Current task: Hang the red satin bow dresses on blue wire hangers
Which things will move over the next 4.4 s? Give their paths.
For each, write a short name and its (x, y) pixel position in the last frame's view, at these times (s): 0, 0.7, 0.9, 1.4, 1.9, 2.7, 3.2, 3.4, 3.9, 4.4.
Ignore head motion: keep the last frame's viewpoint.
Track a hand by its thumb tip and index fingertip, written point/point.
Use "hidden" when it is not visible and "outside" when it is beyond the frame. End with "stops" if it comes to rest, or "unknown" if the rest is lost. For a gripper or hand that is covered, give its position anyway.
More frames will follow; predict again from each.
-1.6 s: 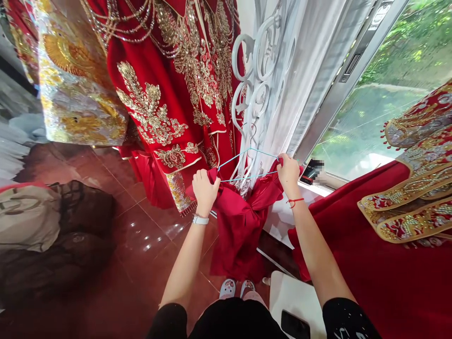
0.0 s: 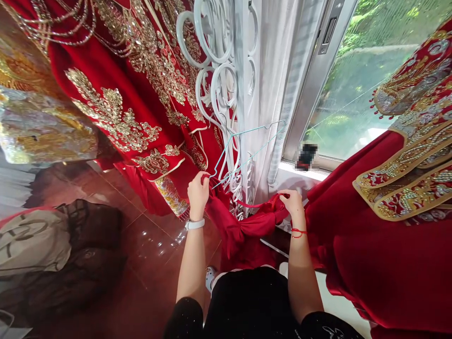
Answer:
red satin bow dress: (242, 235) (238, 230) (240, 231) (248, 228) (247, 224) (233, 228) (231, 226) (233, 224) (239, 218) (238, 216)
blue wire hanger: (242, 149) (214, 160) (214, 160) (214, 160) (222, 157) (212, 160) (223, 166) (226, 166) (226, 164) (227, 158)
left hand: (204, 180)/(209, 177) (185, 199)/(187, 194) (183, 205)/(186, 203) (194, 212)/(193, 206) (192, 215)/(177, 203) (187, 215)/(172, 204) (174, 188)/(149, 173) (176, 182)/(154, 163) (196, 175)/(189, 150) (199, 196)/(202, 190)

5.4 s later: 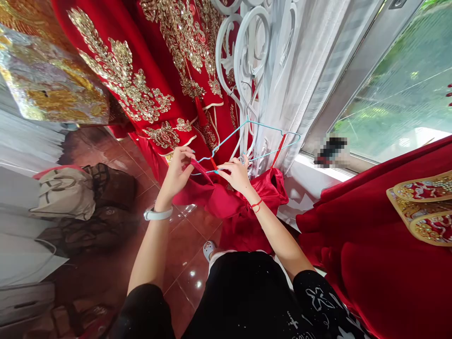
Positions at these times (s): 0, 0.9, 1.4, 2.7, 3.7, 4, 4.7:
red satin bow dress: (238, 207) (245, 209) (246, 202) (256, 202) (244, 209) (245, 209) (247, 202)
left hand: (196, 165)/(192, 156) (212, 171)/(197, 163) (211, 152)/(213, 150) (213, 148)/(213, 155) (194, 171)/(194, 168) (193, 164)/(192, 162) (215, 157)/(214, 145)
right hand: (215, 170)/(213, 172) (218, 171)/(214, 171) (284, 188)/(288, 178) (296, 151)/(297, 137) (206, 159)/(205, 162) (205, 161)/(206, 164) (295, 156)/(298, 146)

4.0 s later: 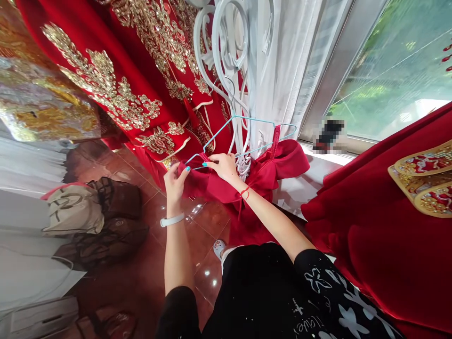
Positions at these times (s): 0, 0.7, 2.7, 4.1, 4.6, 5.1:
red satin bow dress: (249, 205) (250, 198) (245, 195) (242, 190) (244, 206) (249, 214)
left hand: (192, 167)/(190, 164) (212, 157)/(210, 145) (209, 222)/(213, 214) (177, 150)/(180, 143) (189, 182)/(192, 175) (202, 190)/(206, 186)
right hand: (203, 162)/(204, 165) (293, 146)/(294, 136) (300, 220)/(295, 212) (293, 138)/(286, 129) (291, 159)/(285, 160) (295, 172)/(294, 174)

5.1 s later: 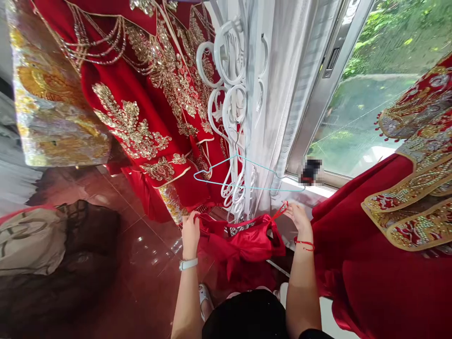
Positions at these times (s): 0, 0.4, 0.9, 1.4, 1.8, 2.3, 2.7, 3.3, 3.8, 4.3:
red satin bow dress: (243, 246) (250, 243) (245, 237) (241, 239) (238, 246) (238, 250) (241, 243) (241, 236) (246, 229) (243, 233)
blue wire hanger: (242, 175) (242, 175) (232, 170) (225, 172) (228, 173) (230, 176) (231, 175) (240, 174) (239, 172) (233, 171)
left hand: (196, 219)/(199, 214) (194, 220)/(196, 219) (201, 223)/(203, 219) (200, 246)/(206, 236) (198, 265)/(205, 259) (202, 252)/(198, 257) (201, 240)/(197, 249) (185, 204)/(182, 198) (210, 185)/(211, 179) (209, 243)/(208, 247)
right hand: (286, 202)/(285, 204) (291, 206)/(290, 200) (268, 196)/(268, 190) (264, 187)/(260, 187) (264, 189)/(262, 187) (264, 181)/(264, 181) (264, 181)/(264, 182) (276, 166)/(277, 168) (272, 166)/(272, 166) (207, 194)/(203, 191)

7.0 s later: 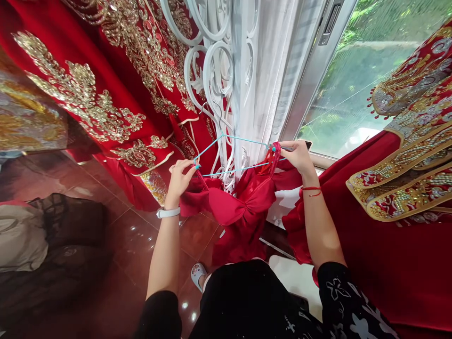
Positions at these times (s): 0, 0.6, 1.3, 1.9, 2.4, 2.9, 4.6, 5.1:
red satin bow dress: (240, 209) (235, 211) (233, 215) (233, 213) (233, 210) (240, 207) (235, 206) (230, 212)
left hand: (197, 167)/(199, 167) (190, 170)/(182, 158) (180, 192)/(178, 190) (192, 170)/(194, 166) (200, 170)/(200, 161) (265, 162)/(254, 168) (256, 169)/(258, 166) (188, 248)/(189, 246)
right hand: (272, 149)/(272, 149) (230, 164)/(226, 162) (189, 174)/(189, 174) (195, 177)/(190, 177) (275, 164)/(278, 155) (285, 170)/(283, 171) (267, 262)/(266, 262) unknown

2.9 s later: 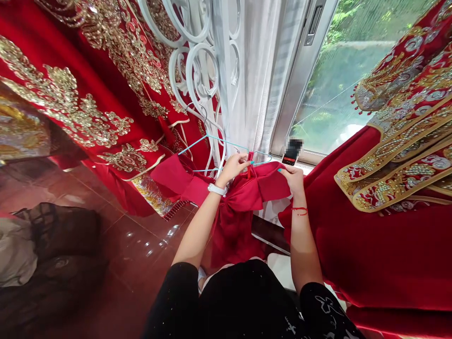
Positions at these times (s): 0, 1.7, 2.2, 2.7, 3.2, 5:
red satin bow dress: (236, 207) (230, 206) (226, 212) (226, 212) (222, 213) (227, 232)
left hand: (256, 161)/(247, 167) (248, 168)/(250, 165) (184, 251)/(185, 249) (180, 250)/(186, 244) (175, 198)/(166, 186) (166, 212)/(169, 211)
right hand: (277, 168)/(276, 169) (264, 260)/(263, 259) unknown

